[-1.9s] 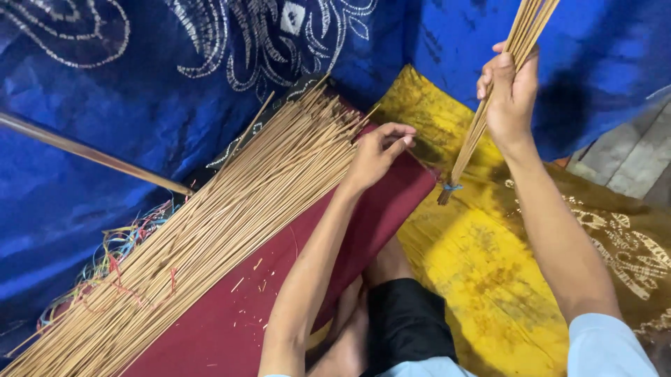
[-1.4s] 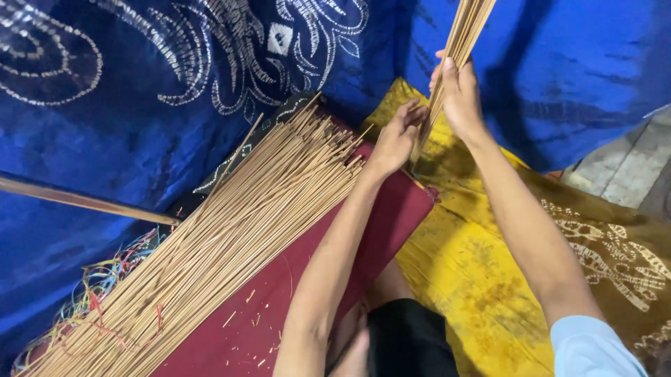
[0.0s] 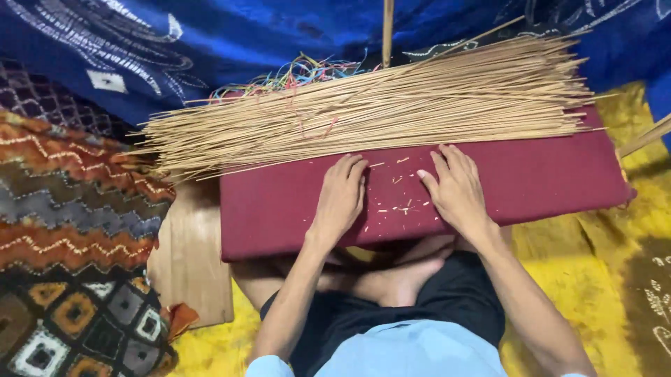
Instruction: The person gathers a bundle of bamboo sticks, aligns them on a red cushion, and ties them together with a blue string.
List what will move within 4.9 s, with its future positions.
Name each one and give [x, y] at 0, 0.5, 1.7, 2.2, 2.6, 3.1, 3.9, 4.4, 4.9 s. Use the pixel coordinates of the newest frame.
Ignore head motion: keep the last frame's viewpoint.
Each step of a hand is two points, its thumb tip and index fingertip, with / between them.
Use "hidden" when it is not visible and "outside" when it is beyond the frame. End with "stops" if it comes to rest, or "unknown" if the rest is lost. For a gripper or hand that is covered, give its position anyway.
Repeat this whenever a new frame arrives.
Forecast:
small bamboo scraps: [393, 199] [325, 213] [359, 211] [367, 209] [352, 206] [334, 207] [293, 218] [273, 224] [273, 224]
left hand: [361, 179]/[367, 163] [315, 210]/[315, 186] [348, 198]/[338, 175] [359, 211]/[347, 186] [330, 208]/[318, 187] [411, 232]/[400, 195] [385, 256]/[362, 215] [401, 236]/[373, 200] [402, 262]/[390, 226]
right hand: [420, 172]/[433, 154] [335, 217]/[343, 184] [370, 199]/[386, 166] [426, 192]/[438, 167] [392, 195]/[409, 171] [428, 172]/[432, 149] [421, 171]/[425, 150] stops

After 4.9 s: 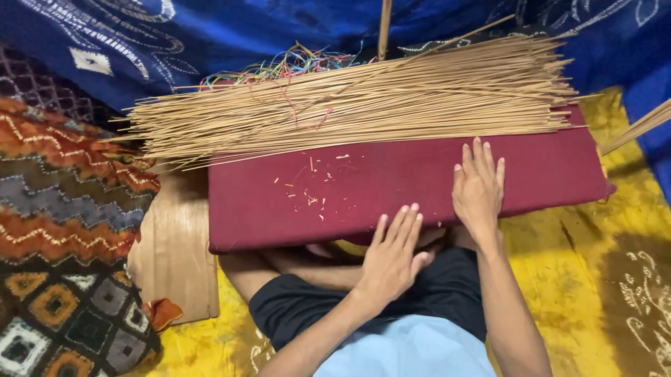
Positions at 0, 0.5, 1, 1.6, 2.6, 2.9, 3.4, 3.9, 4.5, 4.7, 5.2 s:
small bamboo scraps: [312, 188] [312, 188] [309, 197] [279, 180] [216, 198] [185, 214] [183, 212] [183, 212] [183, 212] [183, 212] [212, 208]
left hand: [426, 254]/[420, 216] [443, 217]/[428, 179] [388, 183]/[369, 152] [326, 195]/[310, 168] [237, 215]/[211, 195] [266, 198]/[257, 173] [204, 220]/[180, 205] [222, 208]/[195, 208] [237, 194]/[205, 186] [279, 182]/[254, 163] [320, 201]/[302, 170]
right hand: [458, 167]/[465, 147] [460, 167]/[467, 147] [460, 168]/[467, 147] [376, 178]/[374, 159] stops

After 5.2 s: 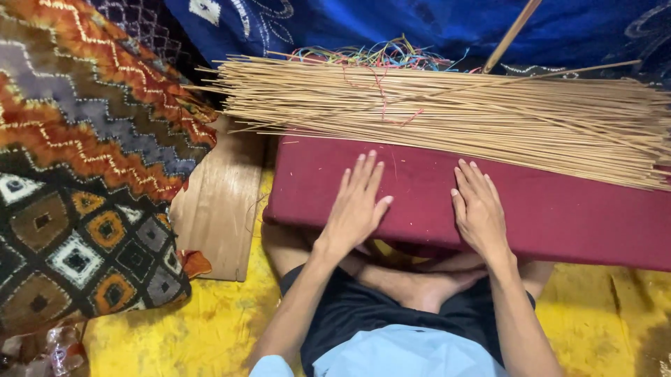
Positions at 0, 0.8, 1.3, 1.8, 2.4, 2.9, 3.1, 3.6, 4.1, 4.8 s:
small bamboo scraps: [393, 186] [340, 170] [297, 166] hidden hidden hidden hidden hidden hidden hidden
left hand: [392, 199]/[381, 163] [401, 180]/[387, 152] [358, 182]/[344, 152] [325, 187]/[312, 159] [317, 180]/[291, 156] [331, 184]/[321, 155] [303, 167]/[277, 150] [376, 214]/[360, 181] [374, 198]/[353, 168] [314, 178]/[297, 156]
right hand: [452, 191]/[456, 169] [451, 192]/[455, 170] [452, 192]/[456, 170] [453, 192]/[455, 169] [452, 192]/[455, 169] [452, 192]/[454, 170] [453, 191]/[455, 170] [452, 192]/[456, 170] [464, 188]/[465, 166] [481, 190]/[475, 167]

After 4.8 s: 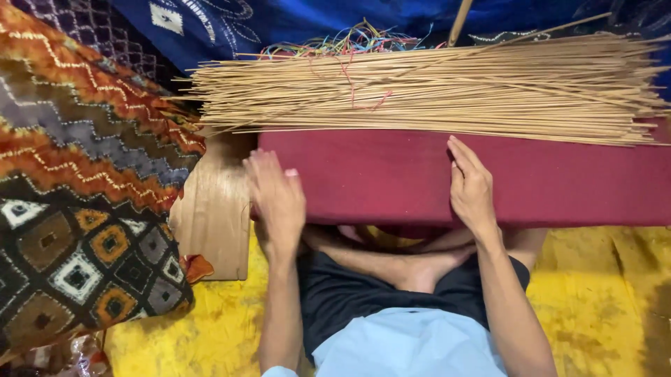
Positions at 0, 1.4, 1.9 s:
left hand: [291, 172]/[272, 152] [375, 177]/[359, 147] [378, 177]/[372, 146]
right hand: [456, 164]/[448, 142] [535, 192]/[558, 165] [476, 181]/[486, 148]

